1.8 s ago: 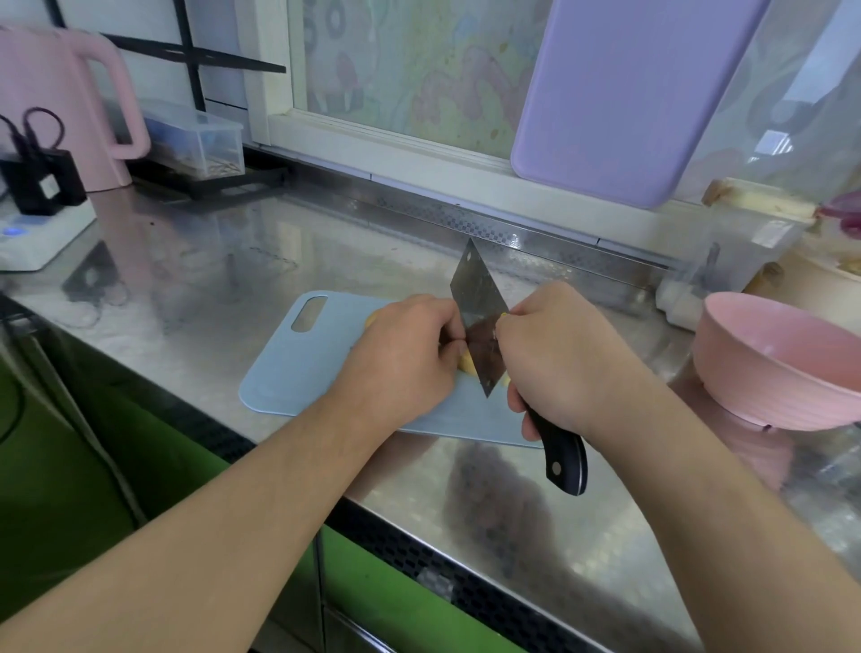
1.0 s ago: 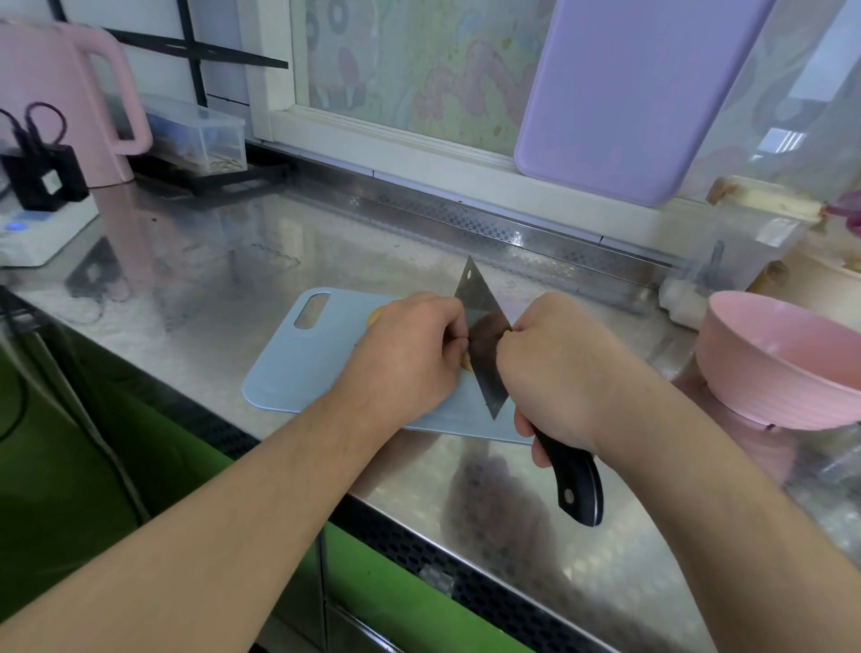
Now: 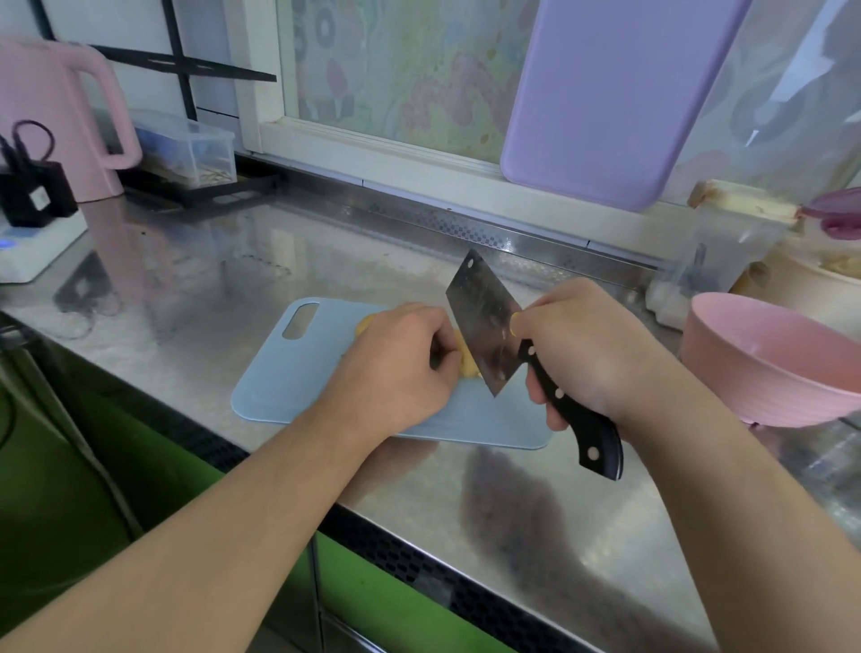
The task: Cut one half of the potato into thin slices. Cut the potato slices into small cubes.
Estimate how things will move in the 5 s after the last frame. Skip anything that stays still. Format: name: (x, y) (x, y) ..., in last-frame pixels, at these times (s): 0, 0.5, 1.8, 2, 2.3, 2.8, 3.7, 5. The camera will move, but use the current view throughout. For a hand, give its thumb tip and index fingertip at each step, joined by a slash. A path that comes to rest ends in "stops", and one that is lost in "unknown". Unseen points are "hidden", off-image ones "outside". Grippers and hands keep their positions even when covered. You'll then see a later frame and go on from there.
black-handled cleaver: (498, 339) (516, 337) (540, 335) (523, 339) (537, 335) (521, 337) (515, 331) (514, 332)
sliced potato half: (464, 359) (468, 355) (479, 351) (478, 353) (479, 358) (477, 359) (467, 363) (462, 363)
left hand: (449, 352)/(448, 354) (456, 360)/(454, 351) (482, 372)/(492, 321) (483, 375)/(500, 333) (489, 370)/(506, 346) (490, 378)/(501, 333) (483, 371)/(479, 337) (471, 354)/(476, 339)
right hand: (540, 340)/(535, 362) (527, 324)/(539, 352) (560, 347)/(555, 358) (546, 354)/(549, 372) (560, 347)/(564, 362) (547, 355)/(554, 374) stops

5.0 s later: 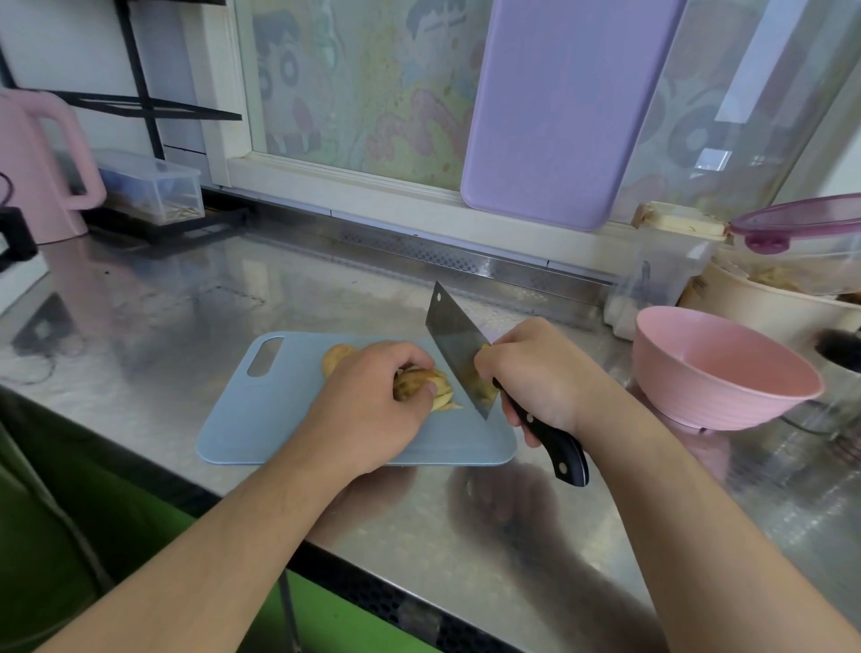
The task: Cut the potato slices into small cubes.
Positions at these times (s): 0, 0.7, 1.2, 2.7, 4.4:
black-handled cleaver: (467, 355) (466, 367) (460, 371) (448, 380) (450, 380)
left hand: (431, 378)/(436, 363) (429, 377)/(436, 378) (428, 377)/(435, 381) (426, 379)/(433, 380) (418, 376)/(418, 382)
right hand: (496, 374)/(507, 389) (506, 375)/(500, 394) (492, 375)/(487, 394) (474, 379)/(481, 404) (498, 386)/(488, 410)

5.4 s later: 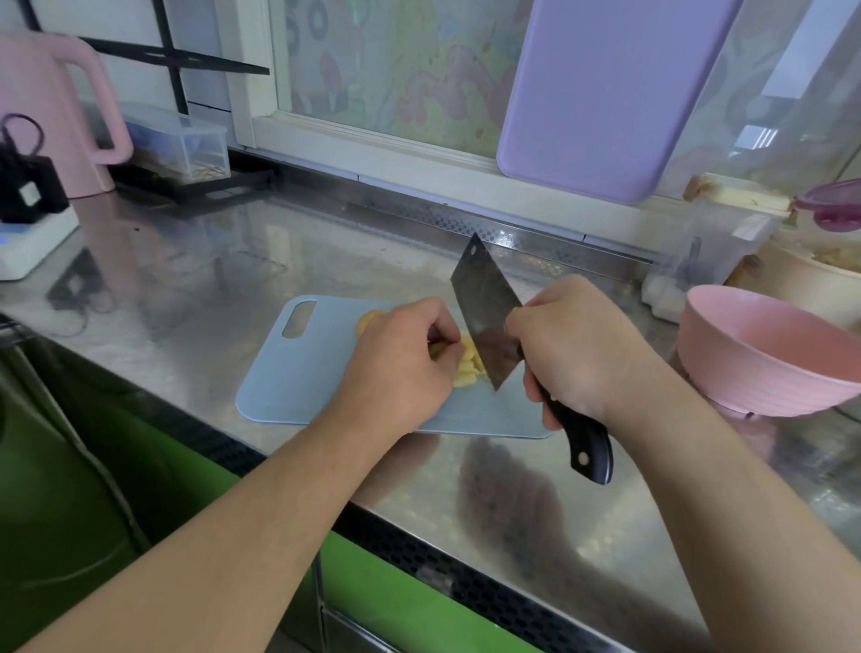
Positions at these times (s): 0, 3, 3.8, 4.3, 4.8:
black-handled cleaver: (495, 327) (473, 350) (483, 340) (477, 342) (484, 334)
sliced potato half: (464, 362) (452, 367) (455, 364) (444, 357) (447, 356)
left hand: (457, 343)/(456, 345) (445, 348)/(447, 351) (443, 346)/(450, 349) (457, 349)/(451, 349) (461, 369)/(458, 347)
right hand: (522, 324)/(524, 357) (493, 358)/(502, 377) (508, 348)/(521, 371) (499, 343)/(513, 369) (510, 340)/(521, 366)

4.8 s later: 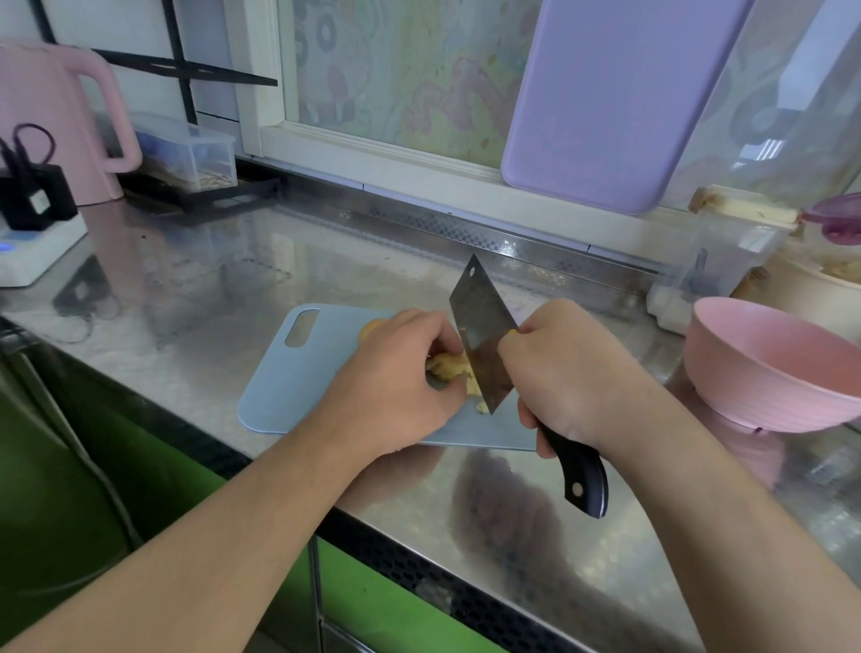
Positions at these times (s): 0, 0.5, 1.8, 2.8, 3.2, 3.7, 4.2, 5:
black-handled cleaver: (488, 346) (483, 347) (465, 358) (473, 349) (470, 348) (455, 350) (465, 359) (474, 351)
sliced potato half: (451, 368) (456, 376) (451, 386) (453, 387) (454, 389) (447, 391) (443, 372) (448, 375)
left hand: (464, 381)/(462, 358) (443, 357)/(447, 358) (443, 359)/(446, 362) (438, 364)/(441, 362) (439, 361)/(440, 368) (438, 365)/(443, 368) (443, 367)/(448, 361) (433, 372)/(445, 365)
right hand: (514, 352)/(525, 379) (508, 356)/(520, 382) (459, 399)/(487, 402) (496, 351)/(513, 383) (492, 354)/(507, 381) (473, 358)/(484, 372) (486, 360)/(498, 387) (520, 375)/(518, 389)

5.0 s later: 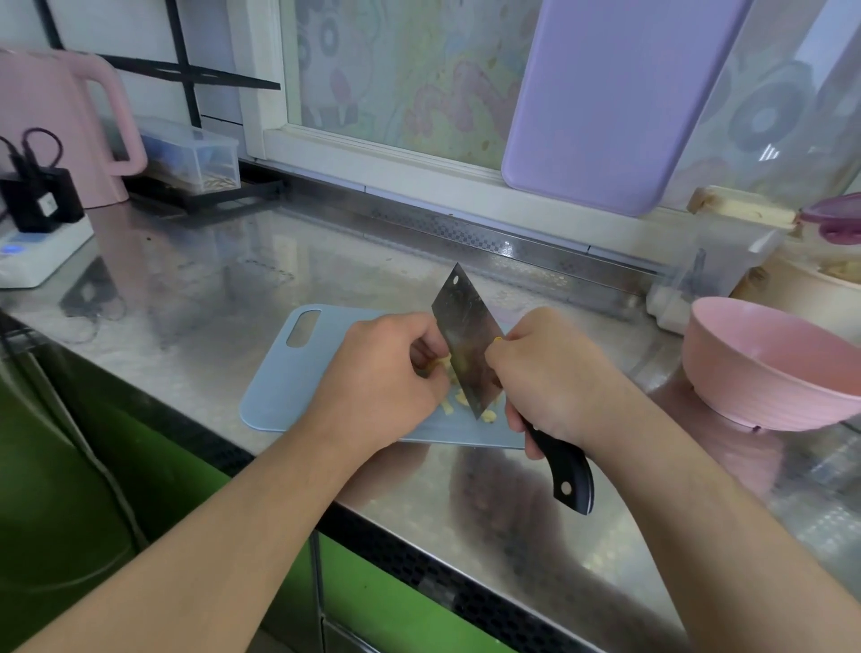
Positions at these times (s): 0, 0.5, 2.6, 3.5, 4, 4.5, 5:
black-handled cleaver: (474, 350) (475, 349) (456, 367) (462, 354) (455, 358) (447, 369) (453, 364)
sliced potato half: (448, 374) (455, 387) (445, 388) (445, 387) (443, 398) (432, 381) (436, 385)
left hand: (433, 370)/(444, 364) (442, 393)/(446, 385) (444, 384)/(433, 386) (434, 384)/(433, 380) (435, 382)/(431, 378) (428, 379)/(429, 378) (428, 378)/(431, 375)
right hand: (519, 374)/(516, 387) (515, 371)/(497, 389) (478, 372)/(490, 392) (505, 367)/(505, 398) (481, 356)/(495, 389) (468, 376)/(487, 401) (487, 373)/(487, 405)

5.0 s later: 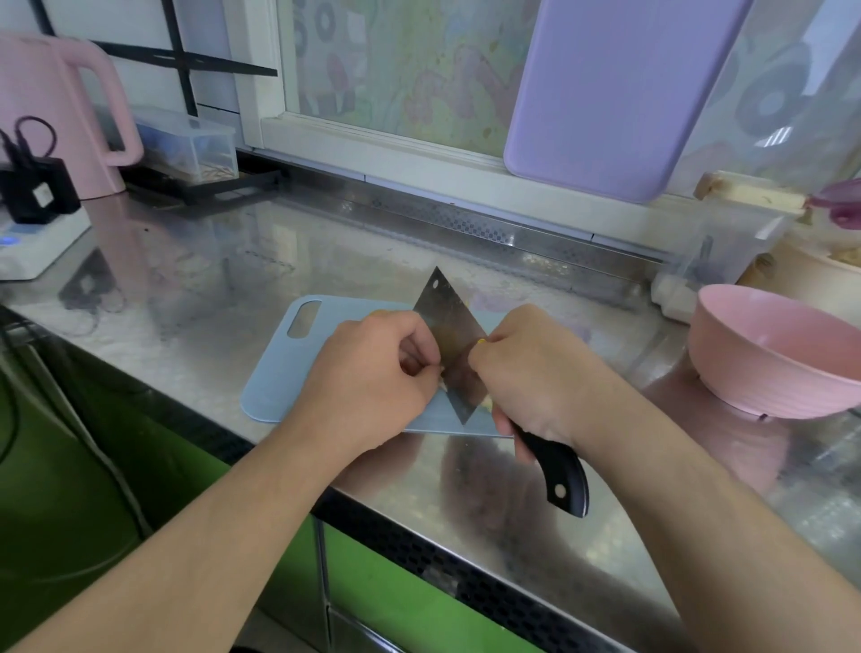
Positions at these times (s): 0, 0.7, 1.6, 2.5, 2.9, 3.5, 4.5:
black-handled cleaver: (457, 353) (463, 350) (492, 330) (462, 343) (457, 348) (457, 350) (448, 356)
sliced potato half: (440, 374) (443, 377) (458, 368) (439, 370) (430, 365) (423, 361) (425, 355)
left hand: (432, 367)/(435, 365) (427, 373)/(433, 367) (422, 351)/(457, 337) (422, 356)/(425, 346) (409, 352)/(418, 354) (413, 350)/(417, 354) (419, 360)/(420, 360)
right hand: (492, 363)/(492, 394) (487, 345)/(502, 388) (533, 338)/(536, 367) (486, 343)/(502, 380) (481, 347)/(499, 383) (484, 352)/(497, 386) (475, 360)/(488, 383)

